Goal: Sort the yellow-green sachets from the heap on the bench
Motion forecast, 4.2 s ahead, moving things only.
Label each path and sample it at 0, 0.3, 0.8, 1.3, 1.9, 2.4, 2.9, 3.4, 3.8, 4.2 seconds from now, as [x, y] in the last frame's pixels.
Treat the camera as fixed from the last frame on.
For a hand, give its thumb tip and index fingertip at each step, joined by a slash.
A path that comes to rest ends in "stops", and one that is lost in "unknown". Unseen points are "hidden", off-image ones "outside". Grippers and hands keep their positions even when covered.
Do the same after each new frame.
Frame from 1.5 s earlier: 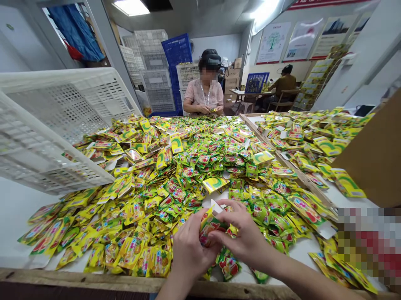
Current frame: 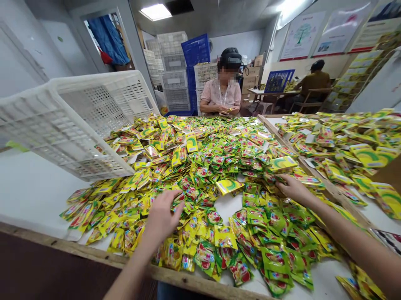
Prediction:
small yellow-green carton: hidden hidden hidden hidden hidden [136, 178] [204, 230] [215, 222] [223, 227] [222, 223]
bunch of yellow and green sachets: [276, 179] [292, 189] [284, 200] [233, 211] [231, 220] [244, 213] [233, 226] [254, 207] [243, 220] [236, 208]
left hand: [181, 200]/[181, 192] [179, 170]/[182, 169] [181, 158]/[181, 159] [228, 230]/[233, 220] [231, 239]/[236, 234] [142, 174]/[136, 170] [218, 241]/[200, 214] [217, 227]/[206, 210] [226, 227]/[215, 216] [226, 223]/[213, 212]
right hand: [275, 181]/[271, 178] [279, 187]/[278, 188] [271, 195]/[271, 199] [230, 207]/[227, 208] [228, 216]/[228, 220] [243, 212]/[246, 215] [235, 223]/[229, 222] [251, 211]/[244, 200] [237, 221]/[226, 214] [231, 209]/[239, 207]

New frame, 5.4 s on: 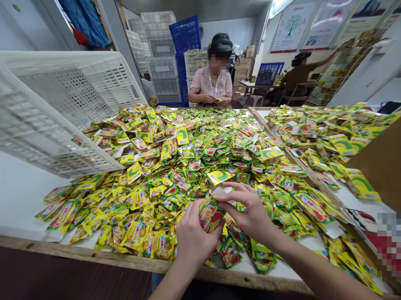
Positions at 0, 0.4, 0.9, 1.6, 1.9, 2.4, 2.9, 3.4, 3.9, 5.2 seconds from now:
bunch of yellow and green sachets: hidden hidden hidden hidden [242, 177] [249, 184] [252, 188] [221, 205] [216, 217] [206, 216]
left hand: [220, 218]/[207, 204] [219, 217]/[209, 198] [210, 212]/[204, 204] [209, 218]/[208, 210] [212, 226]/[214, 222] [173, 181]/[171, 172] [171, 178]/[172, 179] [210, 222]/[219, 215] [213, 225]/[217, 222] [194, 199]/[195, 209]
right hand: [219, 202]/[214, 201] [213, 220]/[210, 218] [219, 212]/[215, 208] [266, 166]/[269, 160] [240, 178]/[240, 174] [245, 187]/[244, 178] [243, 188]/[243, 188] [222, 204]/[221, 209] [217, 201]/[222, 218] [200, 219]/[203, 223]

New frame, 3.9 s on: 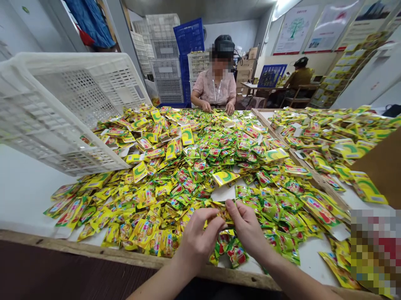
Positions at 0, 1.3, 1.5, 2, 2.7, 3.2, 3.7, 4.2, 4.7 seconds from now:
small yellow-green carton: [140, 172] [140, 172] [140, 172] [140, 172] [179, 166] [209, 207] [207, 202] [216, 209] [221, 213]
bunch of yellow and green sachets: [224, 217] [214, 216] [215, 211] [224, 216] [239, 198] [243, 192] [231, 205] [231, 197] hidden
left hand: [222, 224]/[226, 221] [202, 199]/[203, 209] [201, 198]/[201, 206] [178, 179]/[180, 182] [178, 174]/[175, 162] [218, 213]/[204, 194] [213, 208]/[201, 191] [220, 217]/[210, 198] [226, 218]/[212, 199]
right hand: [226, 200]/[230, 218] [209, 218]/[211, 223] [218, 206]/[216, 213] [220, 210]/[225, 220] [234, 198]/[231, 200] [238, 192]/[233, 184] [233, 203]/[223, 193] [226, 200]/[220, 200] [221, 192]/[230, 195]

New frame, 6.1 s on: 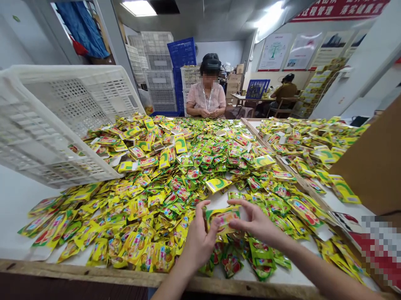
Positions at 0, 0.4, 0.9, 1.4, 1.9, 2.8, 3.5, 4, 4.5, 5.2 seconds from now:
small yellow-green carton: [218, 184] [218, 184] [218, 184] [218, 184] [218, 184] [217, 190] [218, 213] [219, 212] [218, 206] [262, 169]
bunch of yellow and green sachets: hidden hidden [235, 168] [236, 174] [214, 214] [261, 192] [233, 200] [224, 196] hidden hidden
left hand: [215, 215]/[208, 203] [210, 216]/[207, 208] [211, 221]/[213, 221] [153, 201]/[161, 195] [208, 208]/[204, 208] [219, 195]/[211, 187] [222, 217]/[218, 208] [225, 219]/[216, 207] [223, 214]/[213, 197] [216, 205]/[206, 189]
right hand: [230, 215]/[230, 198] [262, 157]/[266, 156] [233, 172]/[235, 171] [234, 173]/[235, 173] [221, 204]/[214, 215] [259, 190]/[258, 188] [227, 204]/[225, 199] [224, 196]/[226, 195] [219, 206]/[218, 206] [267, 162]/[277, 154]

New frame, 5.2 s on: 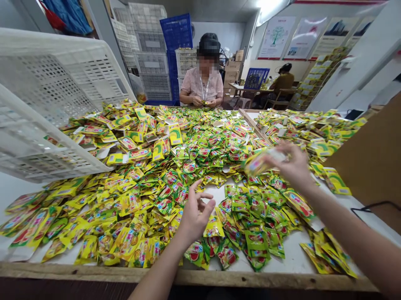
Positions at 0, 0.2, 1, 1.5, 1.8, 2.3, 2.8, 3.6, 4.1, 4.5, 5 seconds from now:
small yellow-green carton: [262, 163] [330, 103] hidden hidden hidden hidden hidden hidden hidden hidden hidden
small yellow-green carton: [161, 149] [161, 149] [161, 149] [161, 149] [161, 149] [161, 149] [159, 147] [223, 199] [221, 205] [214, 206] [212, 198]
bunch of yellow and green sachets: hidden hidden [248, 162] [242, 193] [225, 200] [208, 209] [221, 198] [266, 186] [237, 195] hidden hidden
left hand: [213, 199]/[202, 183] [200, 190]/[188, 178] [215, 210]/[217, 209] [134, 203]/[128, 197] [178, 195]/[174, 196] [199, 206]/[198, 210] [164, 148]/[159, 146] [227, 209]/[219, 190] [222, 214]/[215, 199] [221, 215]/[211, 195] [219, 205]/[203, 186]
right hand: [268, 154]/[278, 146] [322, 118]/[354, 107] [239, 166]/[241, 161] [236, 197]/[235, 193] [219, 199]/[216, 198] [204, 212]/[201, 205] [220, 194]/[217, 193] [262, 190]/[269, 179] [235, 197]/[231, 191] [223, 205]/[218, 202] [222, 196]/[215, 200]

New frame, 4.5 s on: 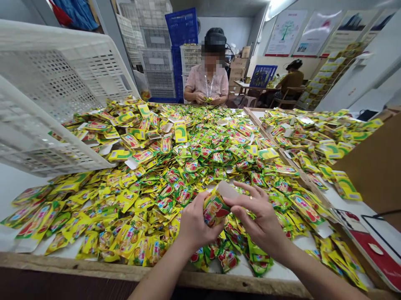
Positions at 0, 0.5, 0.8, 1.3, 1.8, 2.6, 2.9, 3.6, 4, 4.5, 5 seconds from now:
small yellow-green carton: [142, 157] [142, 157] [142, 157] [142, 157] [142, 157] [142, 157] [142, 157] [142, 157] [145, 156] [202, 210] [196, 203]
bunch of yellow and green sachets: hidden hidden hidden hidden hidden [275, 177] [258, 185] [205, 211] [234, 222] [219, 221] [239, 227]
left hand: [223, 217]/[213, 196] [221, 207]/[205, 187] [220, 209]/[206, 195] [213, 202]/[207, 195] [211, 199]/[202, 184] [156, 195]/[157, 196] [130, 200]/[127, 198] [198, 201]/[197, 203] [148, 159]/[143, 151] [188, 209]/[207, 194] [208, 210]/[194, 191]
right hand: [226, 208]/[221, 204] [225, 199]/[218, 202] [226, 204]/[216, 209] [225, 206]/[230, 191] [293, 145]/[299, 137] [263, 176]/[270, 181] unknown

